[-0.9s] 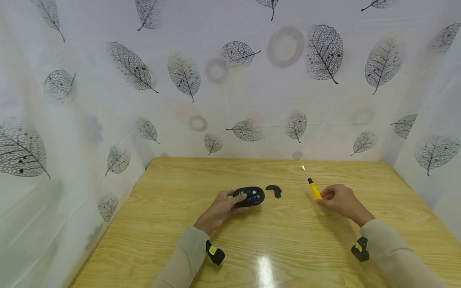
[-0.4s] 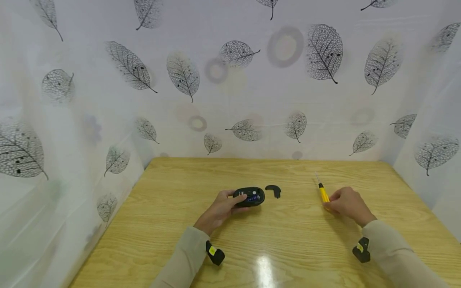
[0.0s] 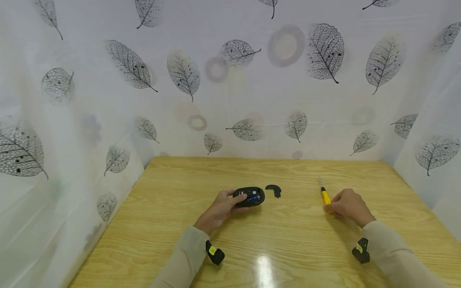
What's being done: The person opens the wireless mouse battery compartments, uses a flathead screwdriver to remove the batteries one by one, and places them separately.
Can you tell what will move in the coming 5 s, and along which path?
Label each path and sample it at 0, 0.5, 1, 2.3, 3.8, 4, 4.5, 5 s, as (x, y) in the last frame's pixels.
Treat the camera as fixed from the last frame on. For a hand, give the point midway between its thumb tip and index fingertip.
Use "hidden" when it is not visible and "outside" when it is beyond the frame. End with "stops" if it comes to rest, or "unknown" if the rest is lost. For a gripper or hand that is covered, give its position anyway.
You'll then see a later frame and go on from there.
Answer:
right hand: (329, 209) (329, 210) (327, 202) (270, 196) (263, 200) stops

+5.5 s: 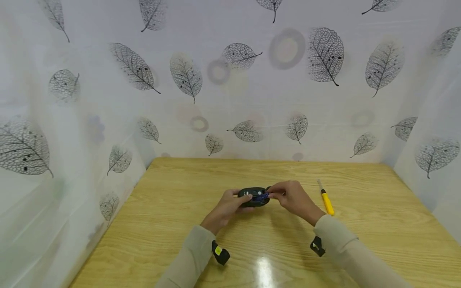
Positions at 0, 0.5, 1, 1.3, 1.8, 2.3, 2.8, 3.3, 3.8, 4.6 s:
black wireless mouse: (254, 197) (250, 197) (249, 197) (249, 197) (249, 197) (249, 197) (247, 198) (245, 198) (241, 203) (241, 205)
blue battery: (264, 197) (272, 189) (287, 190) (292, 192) (293, 195) stops
left hand: (247, 194) (245, 194) (244, 195) (243, 194) (243, 194) (243, 195) (243, 194) (240, 195) (236, 199) (236, 203)
right hand: (268, 195) (279, 188) (294, 189) (296, 191) (298, 193) (300, 197) (299, 198) (301, 195) (305, 192) (309, 192)

